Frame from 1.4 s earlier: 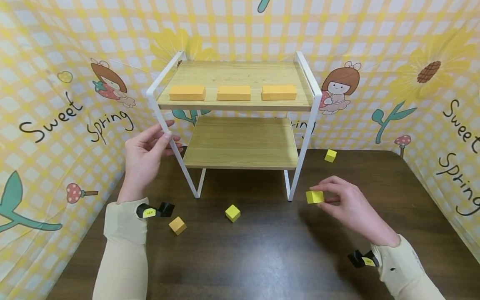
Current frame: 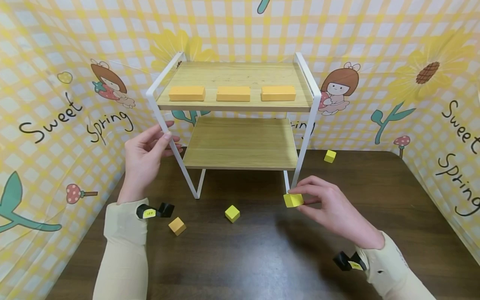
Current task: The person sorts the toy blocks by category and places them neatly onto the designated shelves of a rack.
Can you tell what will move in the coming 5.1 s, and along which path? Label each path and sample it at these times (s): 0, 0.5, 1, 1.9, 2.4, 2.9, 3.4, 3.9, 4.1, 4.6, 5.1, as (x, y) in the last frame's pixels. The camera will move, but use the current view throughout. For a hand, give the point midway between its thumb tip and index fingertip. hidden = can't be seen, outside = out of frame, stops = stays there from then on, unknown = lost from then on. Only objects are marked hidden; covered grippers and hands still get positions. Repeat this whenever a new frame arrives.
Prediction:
yellow cube block: (293, 200) (284, 200) (278, 198) (249, 185) (235, 181) (226, 176) (218, 168) (209, 155) (207, 151) (203, 149) (200, 150)
right hand: (285, 201) (277, 201) (270, 199) (241, 186) (226, 182) (218, 175) (210, 168) (201, 154) (199, 150) (195, 147) (191, 148)

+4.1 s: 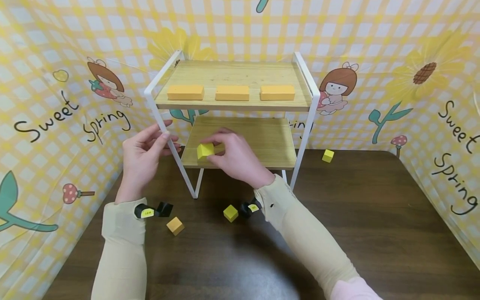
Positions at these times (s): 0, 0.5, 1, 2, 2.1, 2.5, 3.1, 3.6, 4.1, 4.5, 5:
right hand: (197, 149) (193, 146) (189, 148) (188, 149) (188, 149) (188, 148) (194, 156) (201, 165) (209, 170) (221, 172) (243, 174)

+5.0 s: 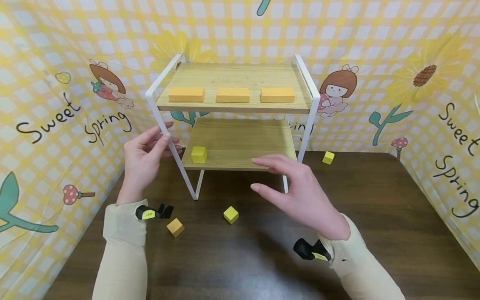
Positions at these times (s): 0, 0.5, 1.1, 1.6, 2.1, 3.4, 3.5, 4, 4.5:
right hand: (243, 175) (275, 171) (308, 160) (326, 149) (329, 139) (318, 151) (317, 152) (315, 155) (316, 158)

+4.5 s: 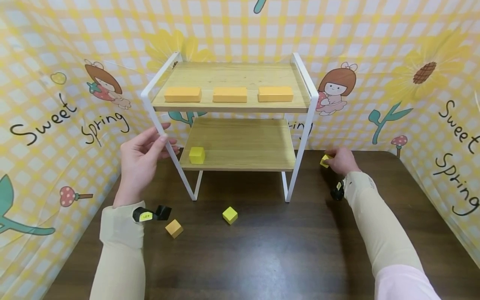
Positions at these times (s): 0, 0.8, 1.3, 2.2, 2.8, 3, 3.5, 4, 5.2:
yellow cube block: (325, 161) (327, 160) (330, 158) (331, 153) (332, 150) (332, 150) (335, 149) stops
right hand: (315, 157) (317, 157) (319, 155) (320, 152) (322, 149) (323, 149) stops

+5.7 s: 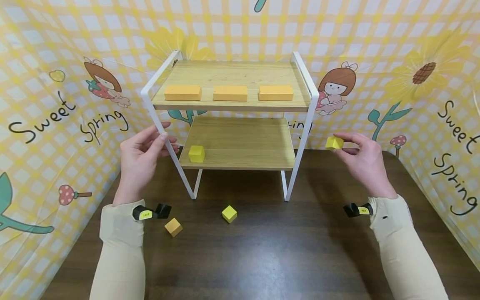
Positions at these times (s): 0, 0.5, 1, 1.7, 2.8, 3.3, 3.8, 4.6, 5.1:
yellow cube block: (335, 143) (334, 139) (334, 136) (332, 138) (301, 152) (284, 158) (267, 162) (235, 157) (222, 151)
right hand: (324, 143) (324, 140) (324, 137) (325, 141) (293, 155) (277, 161) (260, 166) (226, 156) (212, 149)

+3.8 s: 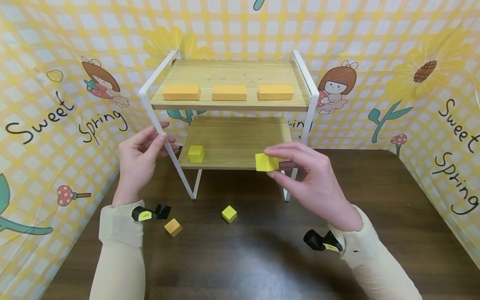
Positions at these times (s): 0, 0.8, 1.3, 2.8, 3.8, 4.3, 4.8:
yellow cube block: (267, 163) (235, 157) (221, 151) (216, 154) stops
right hand: (259, 166) (225, 157) (212, 149) (207, 150) (206, 146) (208, 151) (213, 164)

